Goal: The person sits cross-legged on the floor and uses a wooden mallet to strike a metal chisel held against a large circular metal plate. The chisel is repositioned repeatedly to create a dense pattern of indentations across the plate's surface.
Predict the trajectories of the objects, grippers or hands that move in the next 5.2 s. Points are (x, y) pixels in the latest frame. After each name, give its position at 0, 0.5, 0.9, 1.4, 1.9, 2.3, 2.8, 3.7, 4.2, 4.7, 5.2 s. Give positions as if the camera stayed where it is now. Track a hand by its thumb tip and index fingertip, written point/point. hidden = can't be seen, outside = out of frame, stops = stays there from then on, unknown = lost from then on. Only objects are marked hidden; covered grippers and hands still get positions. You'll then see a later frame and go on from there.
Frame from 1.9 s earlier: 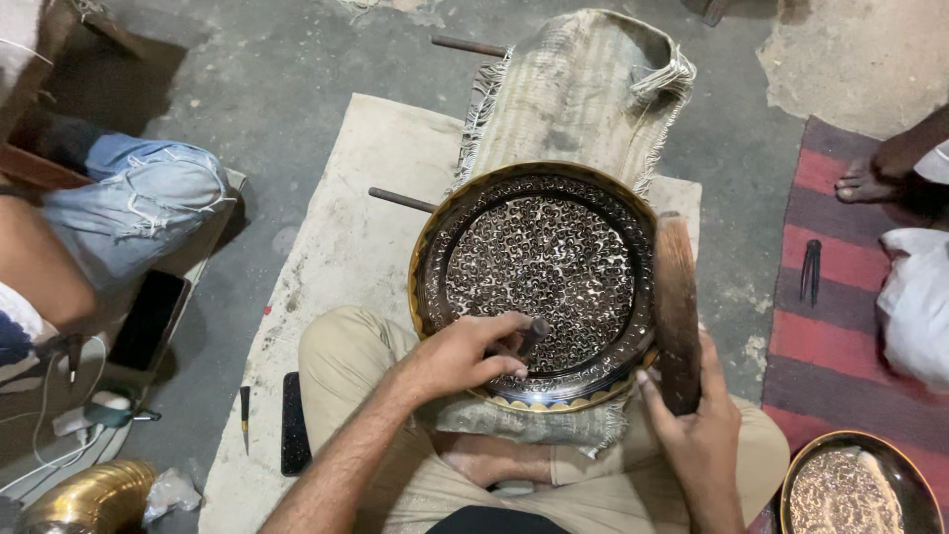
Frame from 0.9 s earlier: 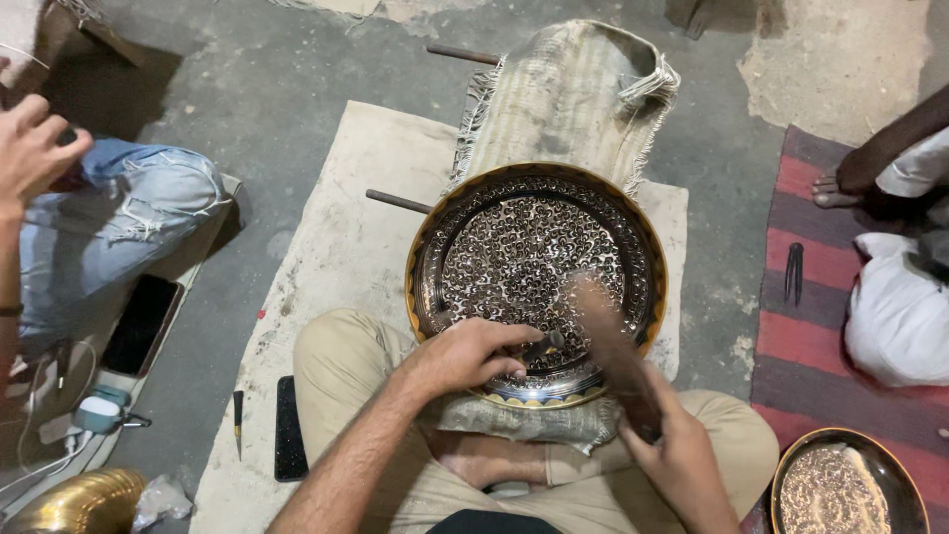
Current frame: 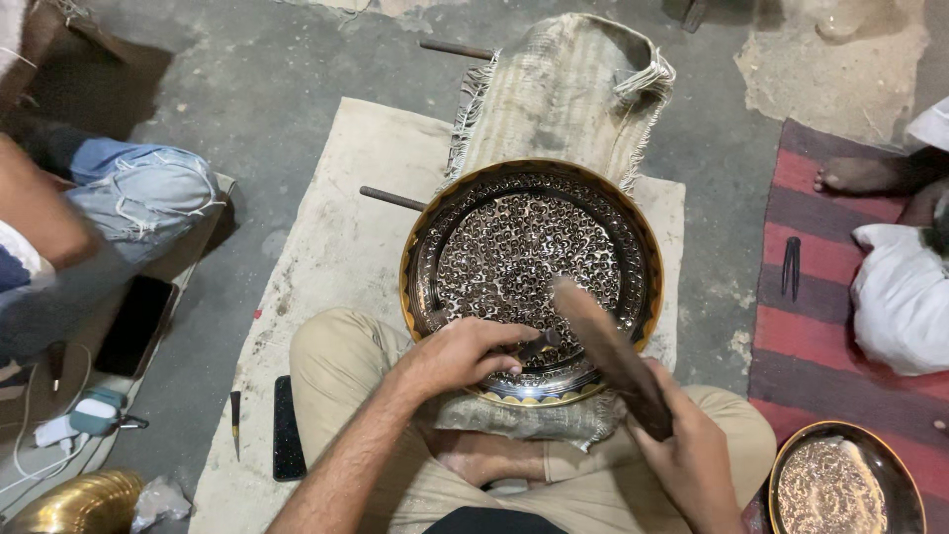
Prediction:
wooden mallet: (612, 357) (647, 374) (632, 373) (431, 449) (586, 376) (652, 353) (650, 340) (674, 347) (678, 358) (672, 374) (646, 389)
metal chisel: (538, 343) (535, 338) (537, 350) (329, 314) (501, 325) (551, 352) (556, 351) (562, 354) (564, 358) stops
left hand: (520, 369)/(534, 333) (530, 375)/(530, 331) (533, 380)/(535, 336) (367, 335)/(343, 305) (511, 361)/(505, 327) (548, 387)/(550, 341) (550, 380)/(555, 340) (549, 381)/(559, 339) (548, 385)/(561, 346) (546, 386)/(562, 350) (543, 388)/(561, 356)
right hand: (624, 419)/(644, 361) (636, 441)/(663, 391) (638, 443)/(661, 397) (472, 512)/(473, 423) (570, 459)/(595, 400) (652, 415)/(672, 384) (671, 394)/(687, 328) (675, 404)/(693, 350) (678, 420)/(691, 364) (671, 434)/(686, 376) (667, 431)/(683, 387)

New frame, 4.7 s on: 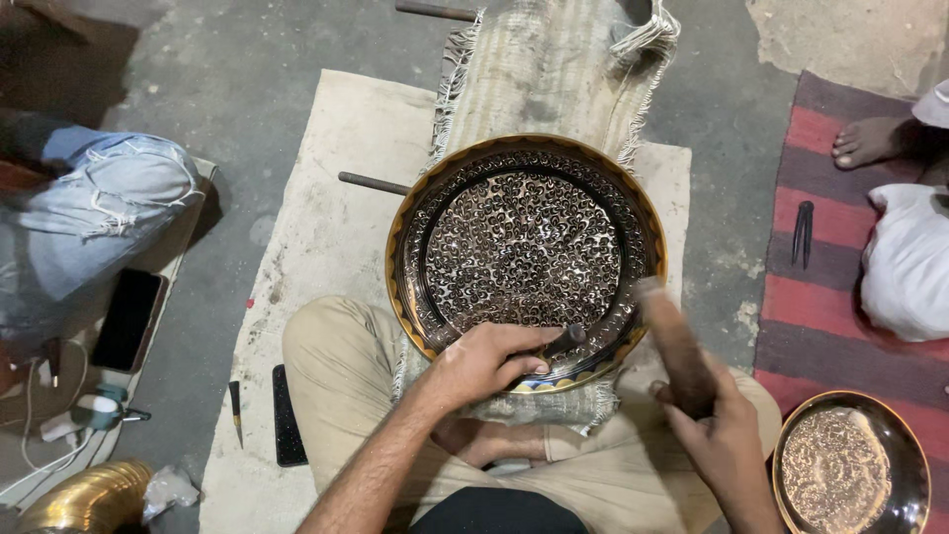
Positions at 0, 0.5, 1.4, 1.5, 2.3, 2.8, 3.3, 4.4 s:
wooden mallet: (676, 349) (649, 365) (661, 374) (639, 374) (613, 333) (613, 347) (689, 339) (696, 357)
metal chisel: (560, 343) (563, 345) (537, 327) (543, 336) (543, 333) (542, 339) (550, 339) (553, 345)
left hand: (546, 367)/(562, 329) (543, 369)/(561, 336) (529, 362)/(537, 318) (530, 368)/(541, 324) (532, 362)/(542, 321) (533, 363)/(548, 325) (532, 364)/(548, 328) (533, 369)/(552, 336)
right hand: (674, 409)/(690, 351) (670, 407)/(687, 362) (667, 438)/(695, 384) (653, 433)/(679, 378) (639, 389)/(653, 331) (644, 398)/(663, 341) (641, 398)/(661, 355) (650, 410)/(679, 373)

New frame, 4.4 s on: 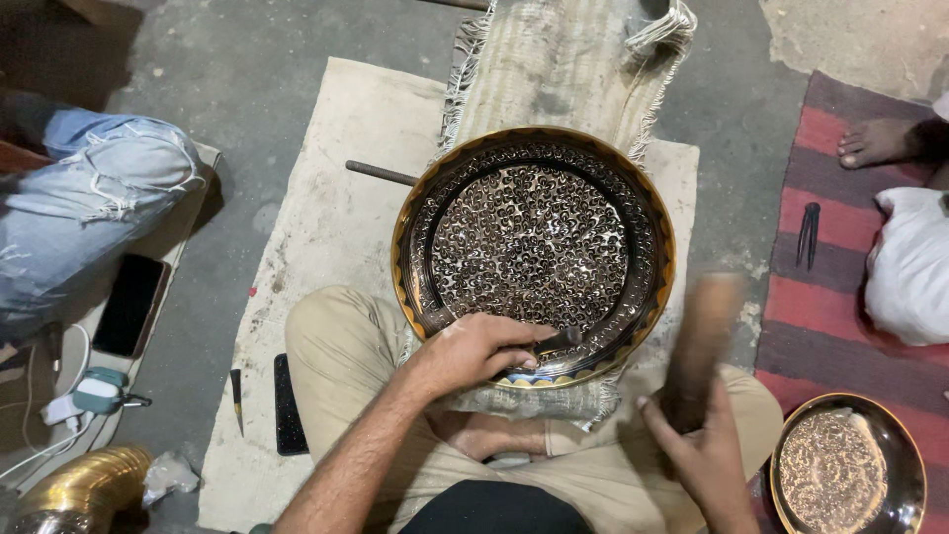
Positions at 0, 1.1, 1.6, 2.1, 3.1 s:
wooden mallet: (698, 356) (623, 379) (697, 401) (625, 382) (711, 313)
metal chisel: (556, 341) (553, 347) (554, 346) (551, 346) (535, 320)
left hand: (535, 364)/(555, 331) (532, 365)/(554, 335) (531, 365)/(554, 336) (527, 367)/(551, 338) (528, 359)/(533, 314)
right hand: (651, 408)/(681, 372) (639, 434)/(666, 386) (635, 430)/(668, 387) (628, 434)/(663, 388) (645, 363)/(686, 328)

